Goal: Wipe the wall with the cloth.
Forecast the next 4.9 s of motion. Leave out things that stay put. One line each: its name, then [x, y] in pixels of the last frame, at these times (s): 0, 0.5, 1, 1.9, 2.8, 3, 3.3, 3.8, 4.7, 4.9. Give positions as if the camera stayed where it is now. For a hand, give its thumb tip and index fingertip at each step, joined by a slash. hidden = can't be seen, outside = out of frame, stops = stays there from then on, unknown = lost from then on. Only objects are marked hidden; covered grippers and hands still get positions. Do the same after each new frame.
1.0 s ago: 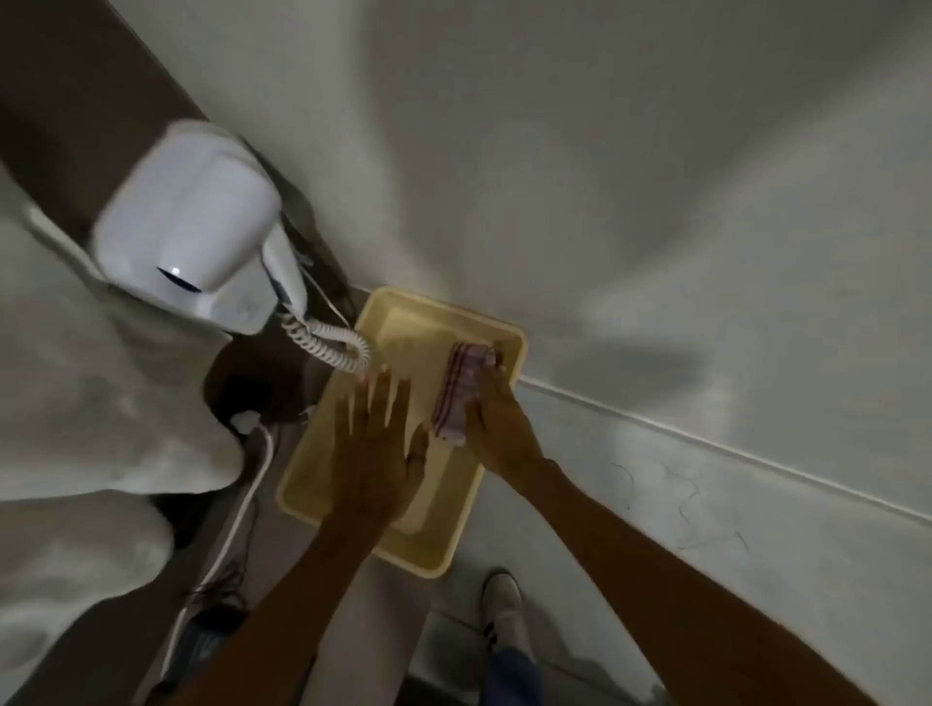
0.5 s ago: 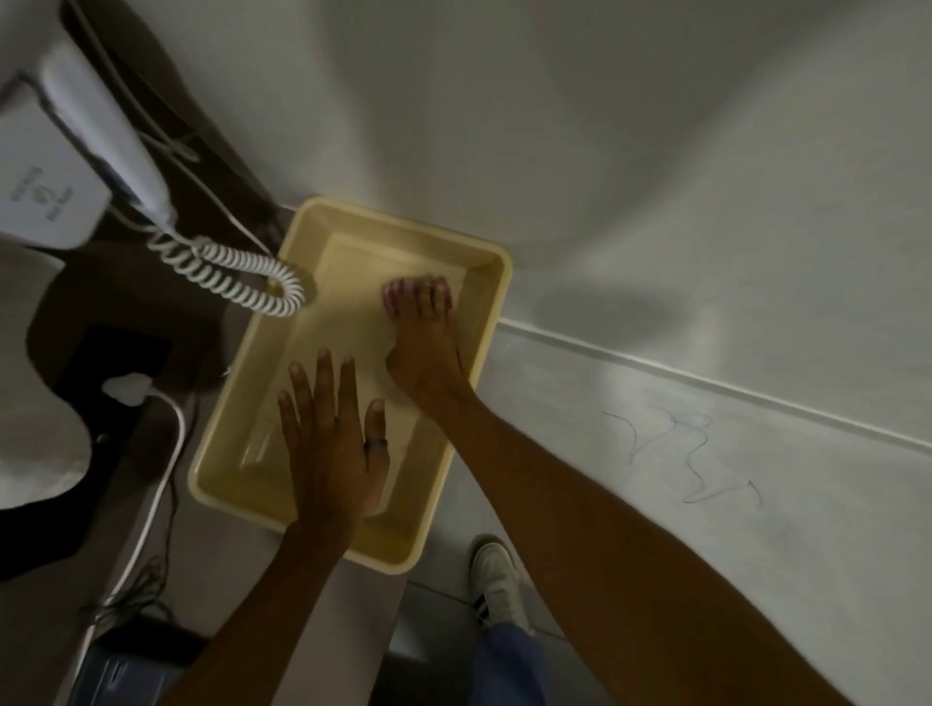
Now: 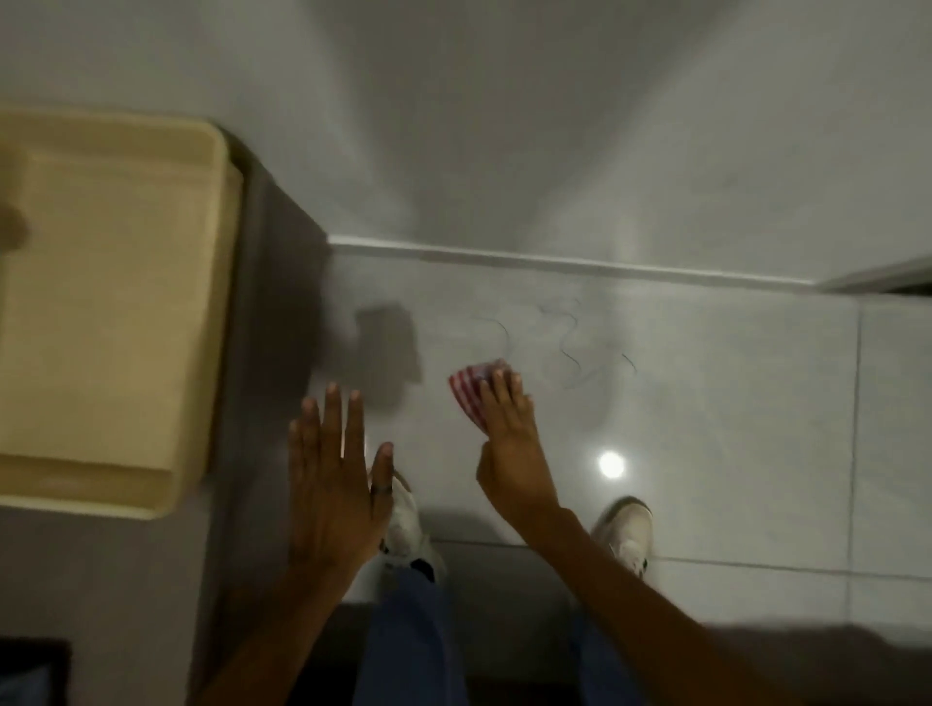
red and white checked cloth: [481, 393] [612, 416] [635, 364] [576, 357] [582, 309] [569, 305] [528, 303] [513, 298] [494, 352] [498, 385]
left hand: [383, 445]/[343, 394] [479, 408]/[457, 376] [462, 369]/[446, 342] stops
right hand: [499, 444]/[492, 376] [608, 446]/[608, 404] [617, 372]/[635, 348] [567, 382]/[564, 351] [558, 319]/[575, 293] [544, 316]/[558, 289] [522, 317]/[532, 287] [496, 311]/[505, 281] [488, 372]/[495, 341] [491, 407]/[493, 377]

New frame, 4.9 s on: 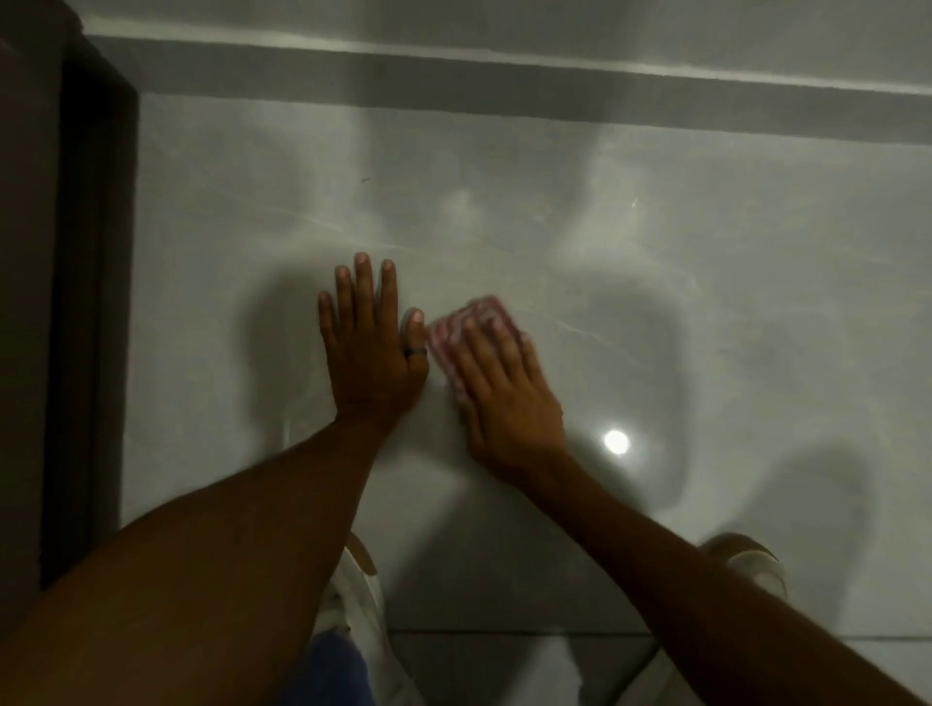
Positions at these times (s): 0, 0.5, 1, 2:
red and white checked cloth: [475, 341] [512, 272] [563, 397] hidden
right hand: [463, 383]/[466, 325] [511, 314]/[502, 256] [550, 446]/[546, 390] unknown

